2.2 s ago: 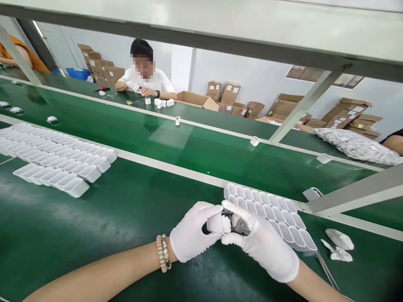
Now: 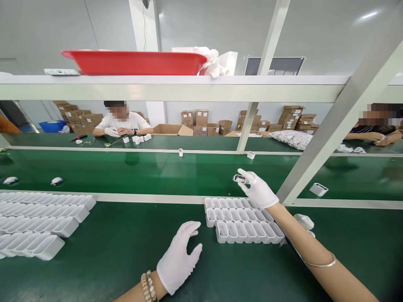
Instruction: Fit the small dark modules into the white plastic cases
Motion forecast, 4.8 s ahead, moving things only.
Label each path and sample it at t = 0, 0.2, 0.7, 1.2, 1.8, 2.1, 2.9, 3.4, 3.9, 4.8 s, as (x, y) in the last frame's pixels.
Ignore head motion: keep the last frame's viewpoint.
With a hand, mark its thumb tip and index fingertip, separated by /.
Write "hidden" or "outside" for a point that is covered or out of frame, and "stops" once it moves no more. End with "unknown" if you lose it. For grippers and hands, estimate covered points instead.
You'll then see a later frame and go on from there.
white plastic case: (239, 179) (243, 182) (253, 191) (272, 183) (272, 183) (272, 183) hidden hidden hidden hidden
dark module with white cap: (240, 178) (243, 181) (254, 188) (264, 188) hidden hidden hidden hidden hidden hidden
left hand: (196, 248)/(200, 226) (196, 248)/(200, 226) (196, 249)/(200, 228) (195, 249)/(200, 229) (194, 249)/(197, 235) (193, 249)/(196, 235) (196, 255)/(207, 254) stops
right hand: (240, 184)/(236, 172) (241, 184)/(242, 175) (248, 187)/(251, 185) (278, 172)/(281, 180) (280, 172)/(281, 183) (280, 172)/(281, 182) (281, 173)/(284, 185) (282, 173)/(283, 184) (281, 174)/(284, 185) (281, 175)/(292, 190)

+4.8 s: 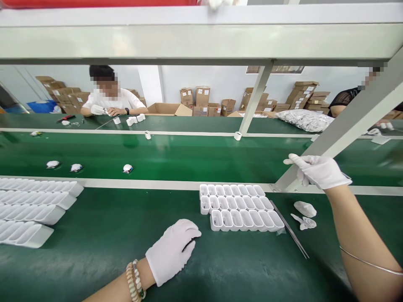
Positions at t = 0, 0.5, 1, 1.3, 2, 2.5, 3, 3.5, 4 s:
white plastic case: (205, 205) (207, 204) (205, 234) (201, 235) (183, 215) (183, 218) (181, 220) (181, 223) (178, 221)
dark module with white cap: (128, 169) (128, 169) (128, 169) (128, 169) (183, 202) (187, 217) (186, 217) (185, 220) (181, 218)
left hand: (189, 241)/(200, 241) (208, 219)/(209, 216) (215, 244)/(211, 244) (215, 250)/(209, 239) (193, 219)/(191, 205) (196, 224)/(194, 207) (197, 224)/(196, 208) (196, 229)/(198, 211) (195, 228)/(192, 210)

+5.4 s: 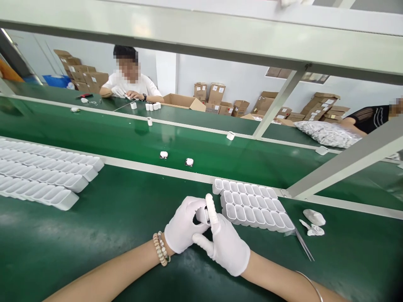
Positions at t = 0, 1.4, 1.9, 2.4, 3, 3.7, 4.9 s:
white plastic case: (203, 216) (255, 168) stops
white plastic case: (217, 185) (218, 187) (204, 217) (201, 215) (194, 207) (196, 207) (192, 206)
dark module with white cap: (164, 154) (164, 154) (164, 154) (164, 154) (215, 167) (211, 211) (206, 209)
dark module with white cap: (190, 162) (190, 162) (215, 167) (193, 189) stops
left hand: (207, 222)/(210, 210) (214, 201)/(217, 192) (203, 224)/(202, 227) (208, 227)/(207, 216) (203, 218)/(202, 203) (206, 221)/(207, 207) (207, 224)/(205, 204)
right hand: (195, 237)/(209, 197) (226, 165)/(227, 161) (206, 171)/(206, 168) (202, 163)/(201, 159) (212, 177)/(210, 164) (209, 224)/(205, 204) (208, 222)/(209, 192)

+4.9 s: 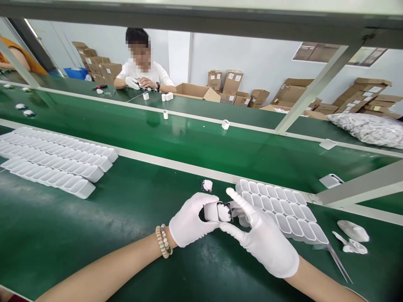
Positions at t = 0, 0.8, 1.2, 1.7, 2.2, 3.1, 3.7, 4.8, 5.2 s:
white plastic case: (212, 212) (245, 185) (261, 173) outside stops
white plastic case: (247, 217) (247, 217) (244, 217) (237, 243) (225, 230) (217, 213) (219, 218) (228, 236) (227, 244)
dark module with white cap: (207, 185) (207, 185) (207, 185) (206, 187) (209, 185) (235, 217) (231, 222) hidden hidden
left hand: (221, 225)/(220, 204) (221, 232)/(228, 209) (246, 229)/(242, 231) (244, 257)/(238, 253) (233, 245)/(228, 233) (224, 223)/(225, 197) (225, 226)/(230, 203) (232, 233)/(233, 210) (227, 238)/(225, 239)

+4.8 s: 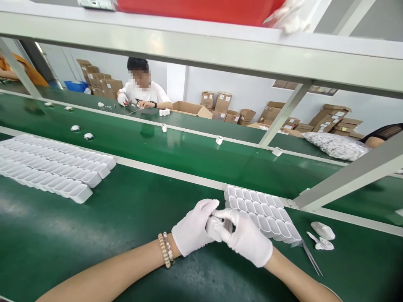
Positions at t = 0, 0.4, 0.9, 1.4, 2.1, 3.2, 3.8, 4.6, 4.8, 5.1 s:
white plastic case: (215, 228) (214, 234) (228, 211) (219, 218) (221, 174) (322, 186) stops
dark module with white cap: hidden hidden hidden (218, 218) (223, 171) (304, 181) stops
white plastic case: (232, 203) (232, 203) (232, 203) (232, 203) (232, 203) (232, 203) (232, 203) (232, 203) (228, 203) (212, 208)
left hand: (221, 234)/(221, 213) (217, 239)/(215, 239) (216, 228)/(212, 202) (214, 223)/(216, 208) (215, 227)/(221, 212) (217, 230)/(206, 235) (214, 243)/(210, 243) (218, 214)/(222, 202) (225, 212)/(225, 209) (215, 213)/(210, 218)
right hand: (216, 225)/(217, 232) (213, 238)/(216, 243) (222, 200)/(229, 213) (215, 224)/(210, 199) (221, 174)/(224, 163) (203, 240)/(201, 214) (199, 242)/(195, 220) (192, 241)/(194, 249) (193, 243)/(203, 255) (204, 244)/(188, 250)

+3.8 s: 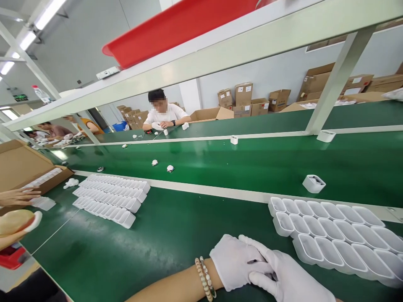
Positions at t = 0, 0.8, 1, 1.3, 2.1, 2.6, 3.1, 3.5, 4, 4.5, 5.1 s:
white plastic case: (283, 224) (283, 224) (278, 221) (257, 230) (274, 249) (261, 236) (252, 231) (252, 232) (251, 233) (251, 236) (248, 235)
dark module with white cap: (170, 169) (170, 169) (170, 169) (170, 169) (170, 169) (233, 174) (276, 229) (276, 235) (276, 237) (274, 238) (264, 236)
left hand: (271, 278)/(265, 276) (266, 237)/(268, 220) (276, 234)/(276, 228) (262, 236)/(257, 242) (294, 275)/(282, 261) (279, 259)/(266, 228) (261, 244)/(259, 225) (262, 245)/(259, 225) (263, 245)/(261, 226) (267, 250)/(266, 231) (262, 247)/(257, 226)
right hand: (249, 276)/(238, 243) (239, 273)/(245, 284) (241, 276)/(258, 294) (254, 284)/(236, 286) (208, 175)/(202, 169) (225, 188)/(223, 177) (275, 243)/(264, 223) (274, 246)/(263, 225) (274, 249)/(262, 226) (271, 248)/(260, 230) (261, 250)/(262, 247)

